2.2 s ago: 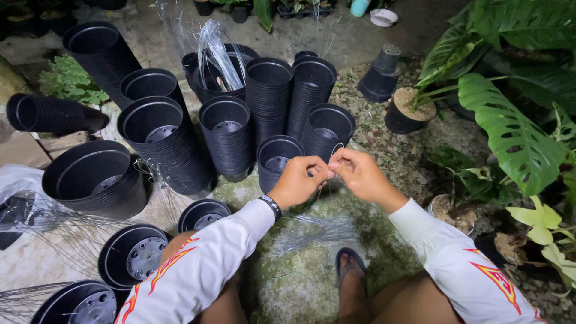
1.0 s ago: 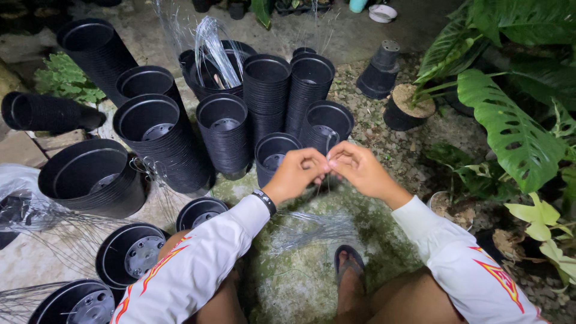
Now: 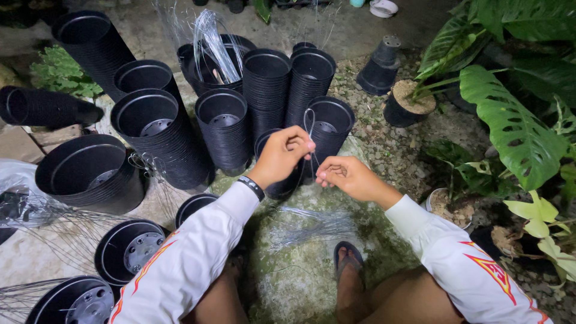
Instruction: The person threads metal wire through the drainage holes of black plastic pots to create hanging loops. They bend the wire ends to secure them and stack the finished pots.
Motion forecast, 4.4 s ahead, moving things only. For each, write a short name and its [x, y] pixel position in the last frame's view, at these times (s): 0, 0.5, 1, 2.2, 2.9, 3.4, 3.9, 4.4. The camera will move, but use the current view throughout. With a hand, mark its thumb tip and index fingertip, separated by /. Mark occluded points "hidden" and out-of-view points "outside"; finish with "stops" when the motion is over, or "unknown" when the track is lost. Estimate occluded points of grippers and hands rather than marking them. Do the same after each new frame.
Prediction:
looped metal wire hanger: [312, 158] [273, 132] [272, 126] [272, 129] [278, 124] [302, 147] [317, 161] [324, 163]
left hand: [314, 145]/[310, 147] [261, 111]/[262, 111] [258, 112]/[255, 112] [258, 111]/[258, 113] [260, 106]/[260, 108] [297, 136]/[296, 135] [318, 157]/[320, 154] [323, 159]/[325, 151]
right hand: [323, 174]/[320, 178] [333, 199]/[329, 204] [361, 191]/[359, 200] [345, 209]/[355, 208] [350, 193]/[349, 196] [332, 183]/[328, 168] [325, 171]/[324, 165] [327, 160]/[324, 162]

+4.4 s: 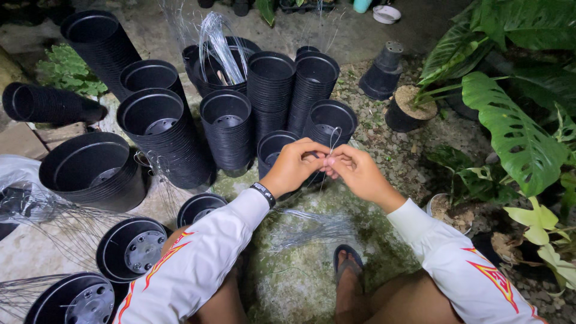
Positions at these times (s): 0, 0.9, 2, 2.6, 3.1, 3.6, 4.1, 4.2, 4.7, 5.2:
looped metal wire hanger: [328, 164] [406, 161] [419, 173] [408, 163] [408, 150] [409, 143] [409, 138] [407, 136] [403, 138] [401, 136]
small black plastic pot: [275, 151] [275, 151] [275, 151] [275, 151] [275, 151] [275, 151] [275, 151] [275, 151] [289, 150] [286, 152]
left hand: [327, 160]/[329, 152] [316, 194]/[323, 204] [345, 249]/[346, 265] [297, 205]/[296, 201] [287, 194]/[294, 189] [290, 198]/[294, 193] [284, 178]/[284, 160] [286, 175]/[285, 167] [293, 173]/[289, 170] [286, 170]/[282, 169]
right hand: [331, 161]/[328, 163] [424, 138]/[421, 141] [415, 142]/[415, 150] [418, 142]/[414, 147] [422, 128]/[418, 134] [426, 129]/[422, 136] [417, 129]/[417, 134] [413, 131]/[413, 136] stops

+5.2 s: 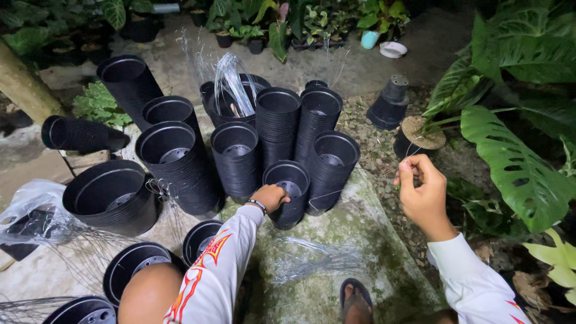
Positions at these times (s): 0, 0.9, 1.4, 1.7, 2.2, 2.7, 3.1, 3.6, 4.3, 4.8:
looped metal wire hanger: [394, 169] [404, 162] [417, 116] [396, 129] [373, 155] [368, 171] [364, 161] [328, 123] [320, 152] [306, 145]
small black plastic pot: [287, 183] [287, 171] [306, 250] [307, 267] [303, 286] [303, 286] [303, 286] [303, 286] [303, 286] [302, 291]
left hand: [289, 199]/[286, 198] [297, 187]/[289, 188] [323, 297]/[313, 296] [328, 319]/[321, 318] [247, 251]/[232, 225] [254, 248]/[262, 243] [252, 241]/[255, 238] [236, 231]/[240, 229] [247, 245]/[251, 243] [250, 247]/[254, 245]
right hand: [402, 163]/[402, 169] [419, 145]/[418, 150] [461, 102]/[461, 113] [436, 110]/[437, 123] [415, 131]/[416, 142] [407, 138]/[406, 142] [412, 207]/[378, 179] [378, 251]/[372, 258] [357, 252]/[354, 255] [355, 255]/[351, 255]

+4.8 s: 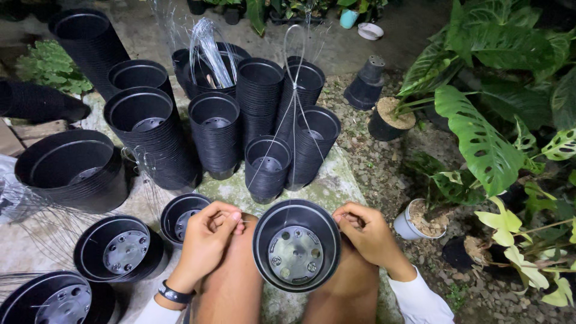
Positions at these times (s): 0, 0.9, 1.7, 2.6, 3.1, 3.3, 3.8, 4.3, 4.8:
looped metal wire hanger: [294, 115] [326, 118] [336, 121] [332, 121] [338, 130] [340, 129] [324, 113] [327, 122] [306, 127]
small black plastic pot: [296, 245] [295, 247] [293, 244] [285, 243] [283, 244] [282, 245] [280, 246] [279, 246] [289, 244]
left hand: [237, 214]/[242, 213] [265, 216]/[266, 216] [261, 218]/[261, 218] [259, 218]/[258, 219] [259, 218]/[258, 219] [258, 218]/[258, 220] [259, 219]/[259, 220] [257, 217]/[257, 219] [246, 235]/[243, 233]
right hand: [338, 220]/[334, 220] [332, 221]/[329, 223] [333, 211]/[329, 214] [323, 224]/[326, 213] [322, 223]/[323, 217] [314, 225]/[321, 218] [310, 216]/[323, 220] [311, 216]/[324, 219] [256, 268]/[260, 254]

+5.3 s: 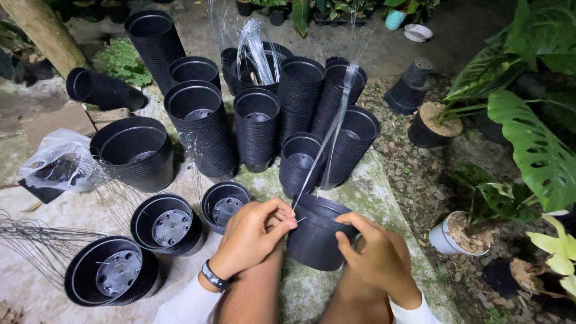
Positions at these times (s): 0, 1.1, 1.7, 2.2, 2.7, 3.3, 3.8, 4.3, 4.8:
looped metal wire hanger: [337, 126] [339, 127] [329, 127] [333, 128] [335, 129] [325, 130] [331, 128] [333, 133] [339, 130]
left hand: [293, 223]/[289, 219] [300, 219]/[293, 215] [305, 230]/[301, 217] [312, 238]/[306, 229] [310, 238]/[306, 230] [307, 244]/[306, 238] [311, 241]/[312, 238] stops
right hand: [338, 235]/[340, 219] [337, 236]/[336, 219] [333, 244]/[331, 233] [342, 249]/[341, 237] [331, 252]/[331, 240] [320, 251]/[325, 245] [324, 250]/[329, 244] [316, 213]/[313, 217] [319, 206]/[318, 216]

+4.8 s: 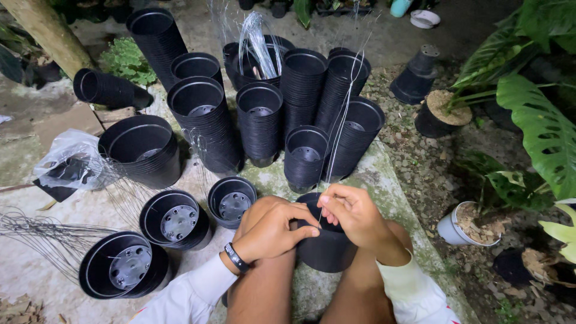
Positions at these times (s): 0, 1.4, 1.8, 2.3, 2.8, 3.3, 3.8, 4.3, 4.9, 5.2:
right hand: [323, 199]/[322, 209] [325, 194]/[326, 204] [325, 196]/[325, 206] [325, 197]/[327, 206] [325, 202]/[326, 212] [330, 220]/[329, 228] [330, 219]/[327, 227] [329, 215]/[327, 223] [330, 211]/[326, 220] [328, 210]/[326, 219]

